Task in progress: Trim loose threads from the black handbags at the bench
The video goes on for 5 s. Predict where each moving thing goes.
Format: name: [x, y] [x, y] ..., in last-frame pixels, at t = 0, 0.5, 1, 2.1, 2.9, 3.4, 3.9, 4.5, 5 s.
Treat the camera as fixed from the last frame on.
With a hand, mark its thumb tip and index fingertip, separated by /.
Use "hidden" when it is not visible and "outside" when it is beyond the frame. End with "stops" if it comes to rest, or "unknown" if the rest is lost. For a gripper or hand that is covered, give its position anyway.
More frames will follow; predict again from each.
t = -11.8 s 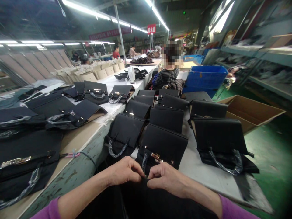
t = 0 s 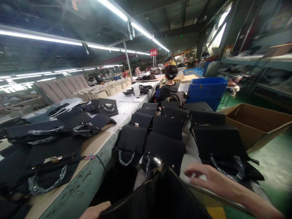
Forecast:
black handbag: hidden [137, 196] [127, 200] [127, 202] [129, 195] [133, 190] [136, 189] [136, 187] [143, 181]
right hand: [190, 182]/[185, 180] [137, 178]/[138, 175] [134, 169]/[138, 172] [133, 169]/[137, 174] [135, 170]/[137, 174] [138, 169]/[139, 173] [139, 169]/[141, 173] [141, 169]/[143, 172] [146, 172]/[146, 171]

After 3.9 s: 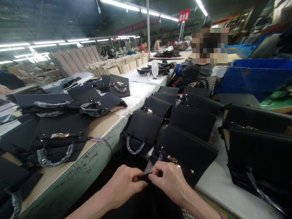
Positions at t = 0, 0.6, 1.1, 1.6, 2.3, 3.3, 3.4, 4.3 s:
black handbag: [147, 201] [148, 200] [159, 195] [170, 195] [169, 194] [166, 196] [166, 196] [169, 197]
left hand: [144, 182]/[140, 189] [148, 180]/[138, 185] [155, 179]/[154, 185] [157, 181]/[156, 185] [156, 182]/[155, 184] [161, 182]/[161, 181] [161, 182]/[161, 181] [165, 177]/[163, 178]
right hand: [153, 174]/[155, 180] [155, 174]/[157, 180] [163, 182]/[163, 181] [174, 176]/[175, 179] [173, 175]/[175, 177] [175, 177]/[177, 180] [175, 176]/[177, 179] [173, 175]/[174, 177]

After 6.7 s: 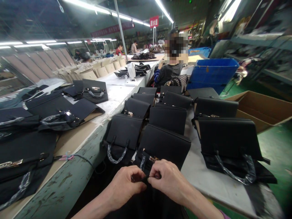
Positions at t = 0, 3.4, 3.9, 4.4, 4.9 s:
black handbag: [148, 204] outside outside outside outside
left hand: [145, 187]/[147, 184] [114, 214]/[121, 204] [122, 197]/[125, 200] [145, 202]/[146, 199] [144, 203]/[142, 205]

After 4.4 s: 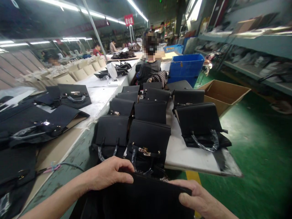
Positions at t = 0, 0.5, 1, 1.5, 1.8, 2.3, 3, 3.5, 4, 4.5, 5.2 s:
black handbag: [139, 198] [144, 201] [137, 200] [129, 199] [127, 199] [128, 196] [133, 197] [133, 198] [132, 197] [131, 197] [125, 195]
left hand: [133, 180]/[134, 179] [132, 180]/[132, 184] [133, 179]/[134, 184] [132, 177]/[134, 180] [131, 183]/[132, 175] [130, 174]/[132, 175] [129, 176]/[131, 179] [131, 176]/[131, 178] [131, 175]/[130, 177] [129, 175]/[130, 177] [126, 176]/[127, 178]
right hand: [175, 194]/[162, 185] [171, 193]/[165, 198] [170, 192]/[175, 210] [145, 181]/[144, 183] [144, 176]/[146, 182] [144, 173]/[145, 180] [147, 180]/[144, 180] [146, 180]/[144, 177] [150, 177]/[152, 185] [140, 178]/[139, 181] [139, 173]/[140, 183]

